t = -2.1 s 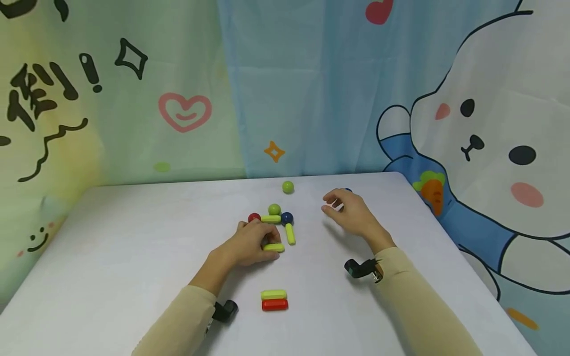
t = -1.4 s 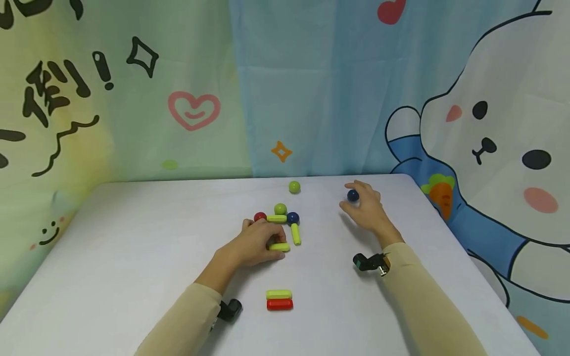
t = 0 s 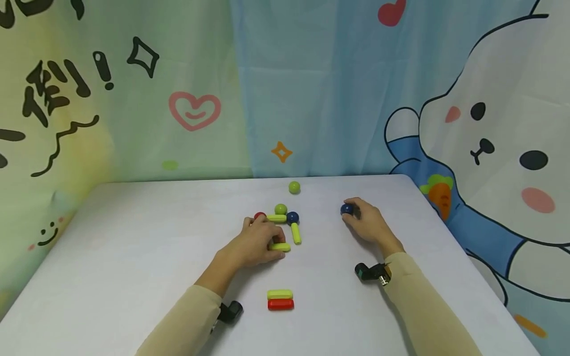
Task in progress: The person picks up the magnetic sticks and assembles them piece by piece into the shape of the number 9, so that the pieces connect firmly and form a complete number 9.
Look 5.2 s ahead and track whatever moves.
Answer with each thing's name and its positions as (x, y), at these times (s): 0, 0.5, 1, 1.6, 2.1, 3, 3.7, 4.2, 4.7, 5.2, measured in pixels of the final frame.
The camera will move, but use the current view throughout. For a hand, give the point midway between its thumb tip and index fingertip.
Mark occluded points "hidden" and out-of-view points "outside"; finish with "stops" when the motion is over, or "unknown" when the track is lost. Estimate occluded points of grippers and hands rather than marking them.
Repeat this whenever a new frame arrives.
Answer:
dark blue magnetic ball: (347, 210) (343, 218) (333, 223) (321, 230) (315, 238) (303, 248) (298, 249) stops
left hand: (290, 249) (290, 247) (286, 246) (285, 246) (287, 248) (289, 248) (290, 249) (293, 251) (299, 251) (303, 251)
right hand: (350, 206) (347, 217) (338, 221) (326, 229) (320, 237) (309, 249) (307, 249) (306, 248) (307, 249) (308, 243)

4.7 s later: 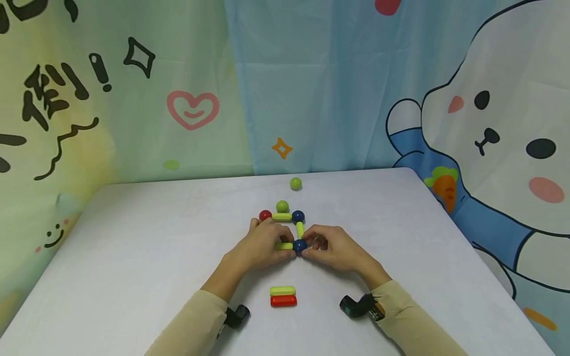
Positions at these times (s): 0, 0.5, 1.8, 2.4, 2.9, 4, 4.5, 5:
left hand: (301, 248) (304, 248) (304, 249) (300, 250) (301, 248) (300, 244) (290, 243) (283, 240)
right hand: (309, 246) (309, 240) (307, 227) stops

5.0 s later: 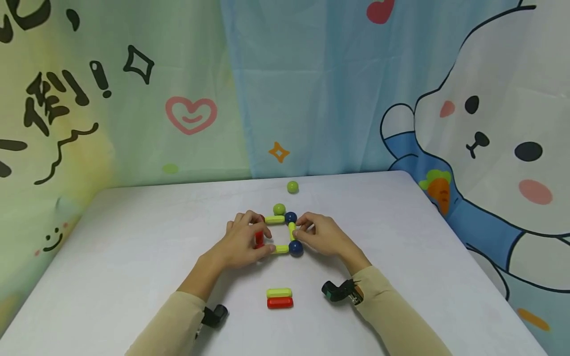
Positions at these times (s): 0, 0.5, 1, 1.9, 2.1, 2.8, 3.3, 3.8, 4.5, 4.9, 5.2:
yellow-green magnetic stick: (279, 293) (279, 293) (279, 293) (279, 293) (279, 293) (277, 293) (282, 290) (289, 285) (296, 273) (298, 265) (301, 263)
left hand: (279, 242) (273, 239) (273, 240) (270, 241) (268, 240) (268, 240) (269, 240) stops
right hand: (302, 228) (296, 232) (292, 244) (283, 263) (281, 268) (279, 278) (285, 280) (290, 283) (299, 273) (303, 266) (306, 261)

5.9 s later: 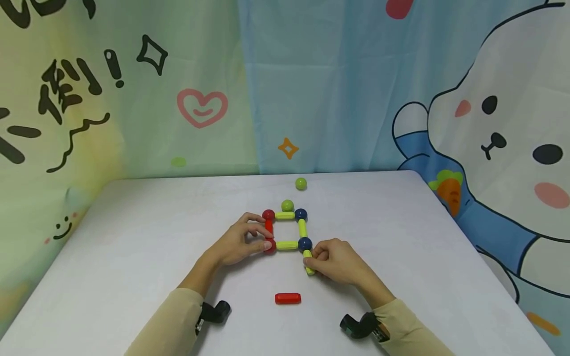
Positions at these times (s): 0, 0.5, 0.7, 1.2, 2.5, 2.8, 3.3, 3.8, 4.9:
right hand: (315, 261) (313, 260) (314, 259) (313, 257) (313, 220) (309, 210) (302, 199) (293, 199) (292, 199)

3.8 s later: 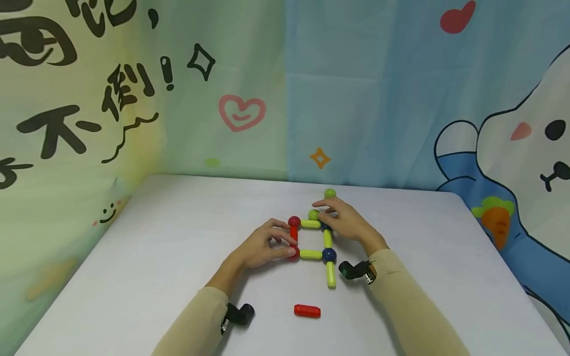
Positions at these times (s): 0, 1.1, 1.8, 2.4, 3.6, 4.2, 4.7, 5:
green magnetic ball: (313, 215) (318, 214) (335, 208) (343, 224) (354, 261) (356, 270) (357, 279) (355, 286)
left hand: (301, 246) (303, 247) (303, 247) (306, 246) (330, 261) (337, 267) (339, 275) (340, 275)
right hand: (322, 209) (320, 209) (332, 210) (346, 225) (357, 261) (361, 268) (361, 278) (360, 283)

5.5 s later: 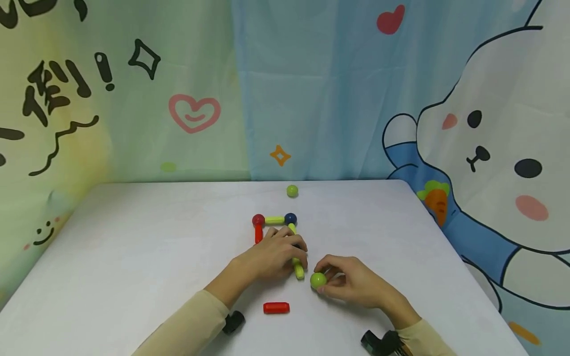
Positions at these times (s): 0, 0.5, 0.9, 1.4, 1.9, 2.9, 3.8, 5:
green magnetic ball: (318, 281) (310, 286) (305, 288) (302, 283) stops
left hand: (306, 265) (305, 264) (304, 261) (305, 263) (302, 256) (261, 233) (238, 245) (267, 224)
right hand: (321, 278) (316, 282) (310, 285) (308, 282) stops

